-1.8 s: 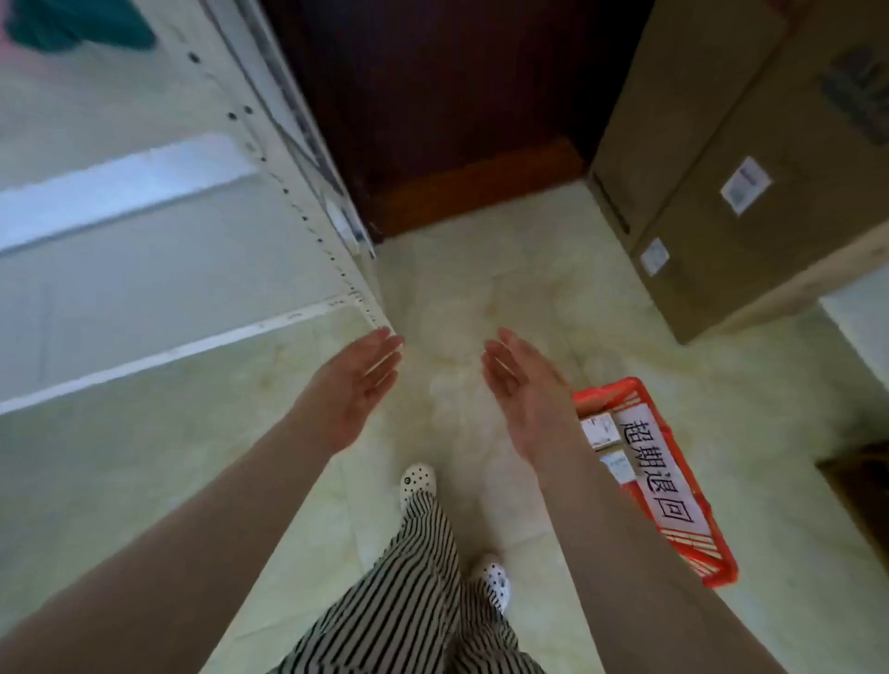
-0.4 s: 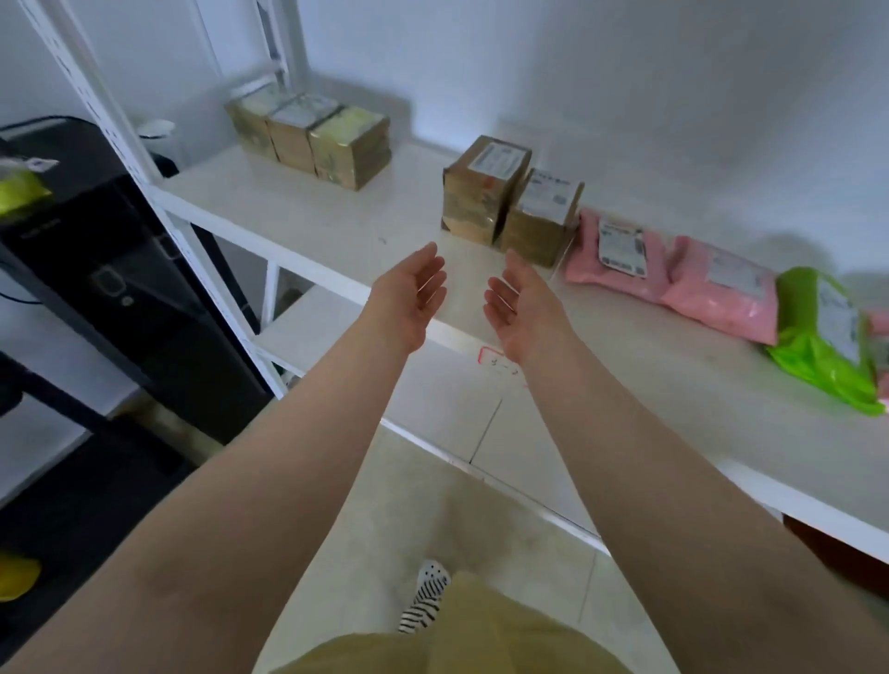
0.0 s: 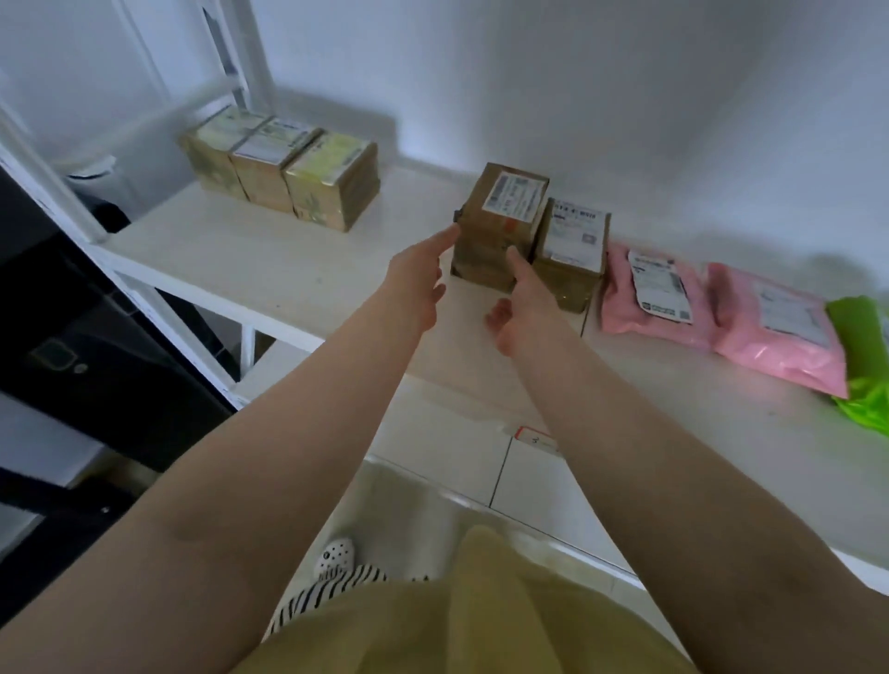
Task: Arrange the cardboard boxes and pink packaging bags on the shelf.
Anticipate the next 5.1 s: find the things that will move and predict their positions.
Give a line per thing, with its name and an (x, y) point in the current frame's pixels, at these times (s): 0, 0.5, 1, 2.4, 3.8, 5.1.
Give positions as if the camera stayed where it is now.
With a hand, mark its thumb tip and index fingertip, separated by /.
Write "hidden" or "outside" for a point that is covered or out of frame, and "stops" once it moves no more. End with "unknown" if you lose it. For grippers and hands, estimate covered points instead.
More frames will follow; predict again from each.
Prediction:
brown cardboard box with red stripe: (500, 225) (495, 214) (444, 191) (438, 178) (377, 171) (377, 171)
small cardboard box with white label: (571, 253) (571, 253) (571, 253) (571, 253) (571, 253) (512, 188)
left hand: (466, 228)/(440, 249) (464, 205)/(470, 214) (386, 157)/(406, 147) (393, 157)/(396, 155) (467, 169)/(460, 223) (477, 197)/(476, 169)
right hand: (501, 240)/(502, 278) (494, 210)/(507, 251) (449, 176)/(458, 196) (418, 175)/(447, 173) (528, 194)/(494, 222) (508, 220)/(511, 223)

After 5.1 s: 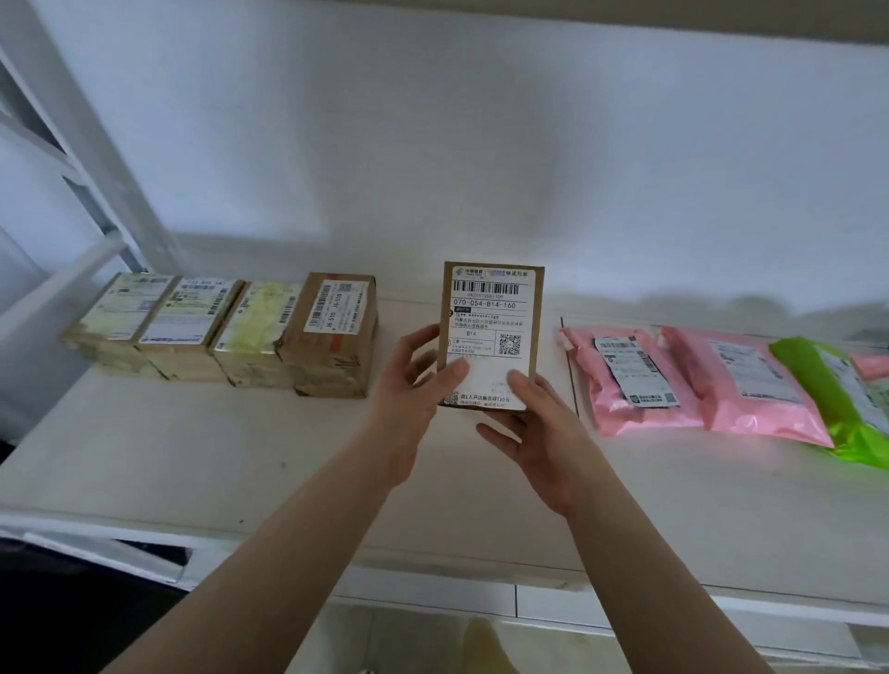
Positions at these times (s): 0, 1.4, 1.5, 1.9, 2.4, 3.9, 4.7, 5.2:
small cardboard box with white label: (490, 335) (409, 338) (403, 341) stops
left hand: (467, 367)/(451, 329) (408, 349)/(404, 376) (401, 349)/(401, 375) (404, 349)/(411, 377) (501, 340)/(492, 388) (318, 296)/(261, 285) (348, 278)/(311, 261) (587, 356)/(543, 359)
right hand: (505, 381)/(496, 367) (426, 339)/(422, 361) (425, 343)/(421, 364) (424, 343)/(422, 365) (536, 340)/(514, 368) (408, 316)/(435, 331) (408, 327)/(453, 331) (622, 401)/(598, 421)

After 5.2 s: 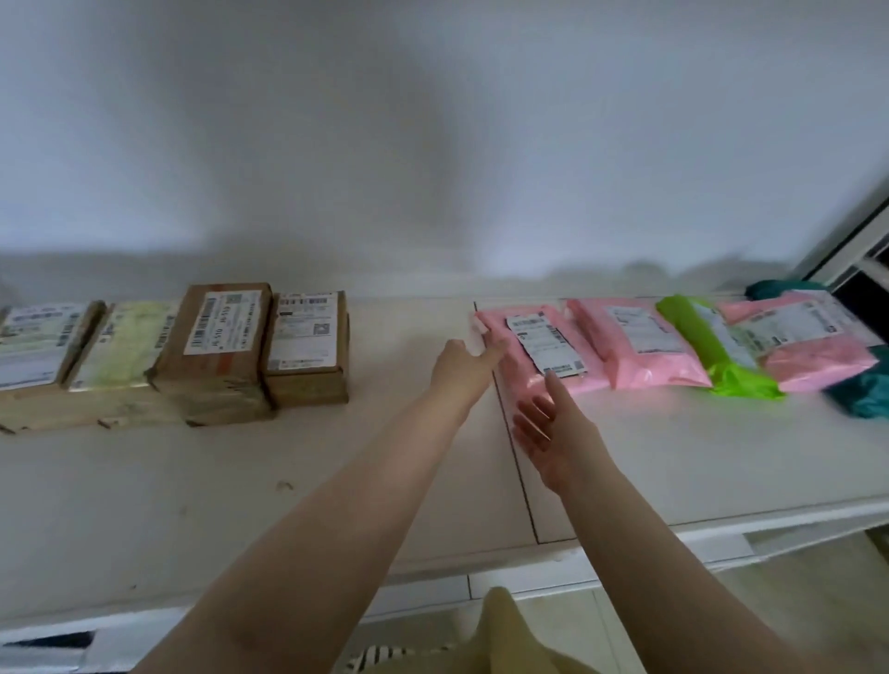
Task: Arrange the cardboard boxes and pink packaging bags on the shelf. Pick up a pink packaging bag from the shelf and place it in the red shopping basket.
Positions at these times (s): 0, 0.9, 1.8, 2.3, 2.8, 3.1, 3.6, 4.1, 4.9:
pink bag with black-edged label: (543, 350) (501, 328) (453, 334) (424, 351) (410, 358) (408, 358) (401, 359) stops
pink bag with white label: (640, 343) (640, 343) (640, 343) (640, 343) (640, 343) (640, 343) (640, 343) (626, 340) (590, 348)
left hand: (504, 337)/(464, 345) (502, 351)/(475, 347) (438, 375)/(409, 348) (409, 394)/(408, 422) (395, 386)/(411, 400) (417, 385)/(442, 409) (583, 352)/(570, 380) (648, 330)/(622, 344) (623, 366)/(588, 360)
right hand: (540, 375)/(522, 398) (564, 343)/(559, 359) (479, 366)/(478, 351) (448, 351)/(466, 349) (432, 357)/(443, 363) (437, 350)/(464, 352) (640, 368)/(632, 397) (678, 354)/(675, 370) (659, 362)/(647, 349)

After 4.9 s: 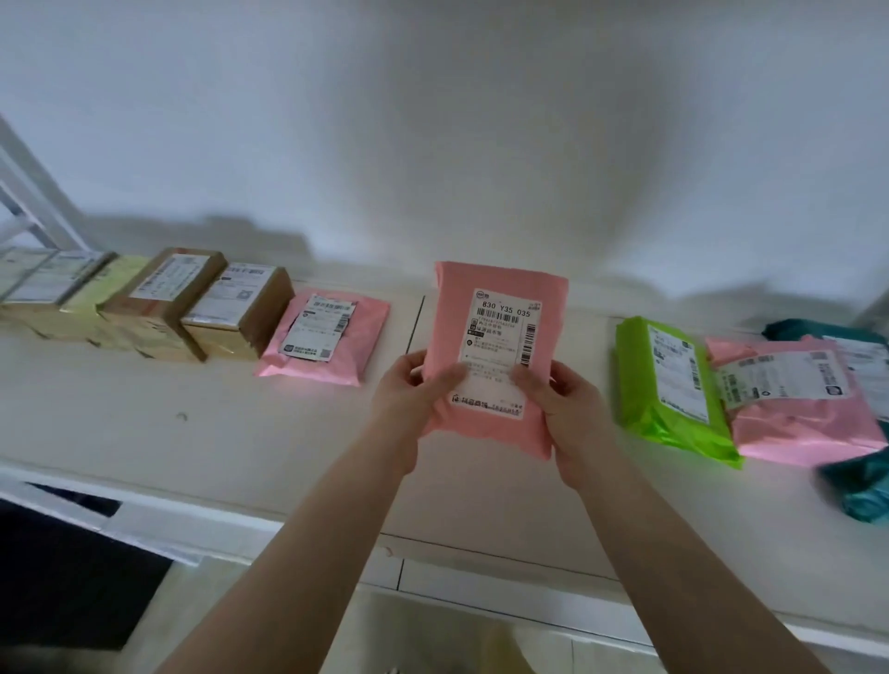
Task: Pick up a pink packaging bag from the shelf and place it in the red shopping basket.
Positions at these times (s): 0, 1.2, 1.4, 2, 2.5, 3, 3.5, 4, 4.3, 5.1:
pink bag with white label: (495, 356) (657, 507) (789, 631) outside hidden hidden outside outside outside outside
left hand: (465, 372)/(446, 361) (616, 534)/(598, 494) outside/(734, 612) unknown
right hand: (513, 376)/(515, 362) (666, 574)/(679, 545) outside unknown

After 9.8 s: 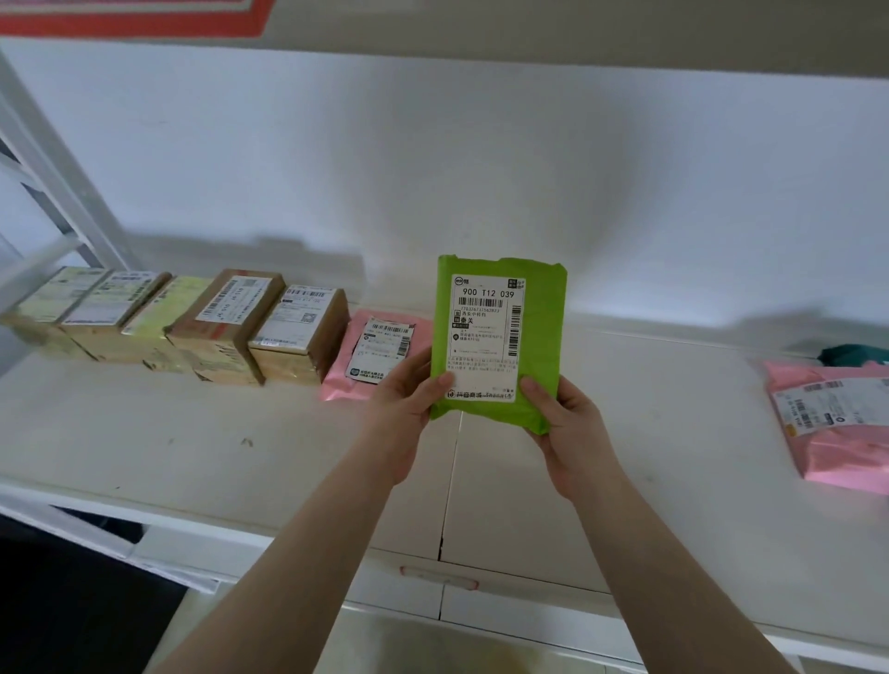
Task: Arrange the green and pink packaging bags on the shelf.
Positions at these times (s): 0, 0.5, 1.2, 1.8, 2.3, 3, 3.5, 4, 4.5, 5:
green packaging bag: (497, 342) (494, 335) (506, 330) (481, 356) (480, 368) (471, 365) stops
pink bag with crosswise label: (833, 422) (833, 422) (833, 422) (833, 422) (833, 422) (833, 422) (833, 422) (831, 421) (704, 378) (615, 387)
left hand: (451, 381)/(451, 350) (449, 367)/(449, 340) (461, 354)/(460, 334) (443, 357)/(443, 352) (459, 361)/(444, 356) (599, 371)/(577, 355) (763, 450)/(737, 450) (748, 437)/(726, 441) (726, 423)/(665, 387) (609, 421)/(610, 349)
right hand: (520, 384)/(515, 365) (516, 373)/(511, 357) (530, 367)/(523, 357) (505, 374)/(525, 366) (493, 376)/(518, 379) (699, 405)/(701, 426) (868, 446)/(878, 486) (863, 440)/(887, 490) (739, 432)/(720, 440) (719, 379)/(722, 366)

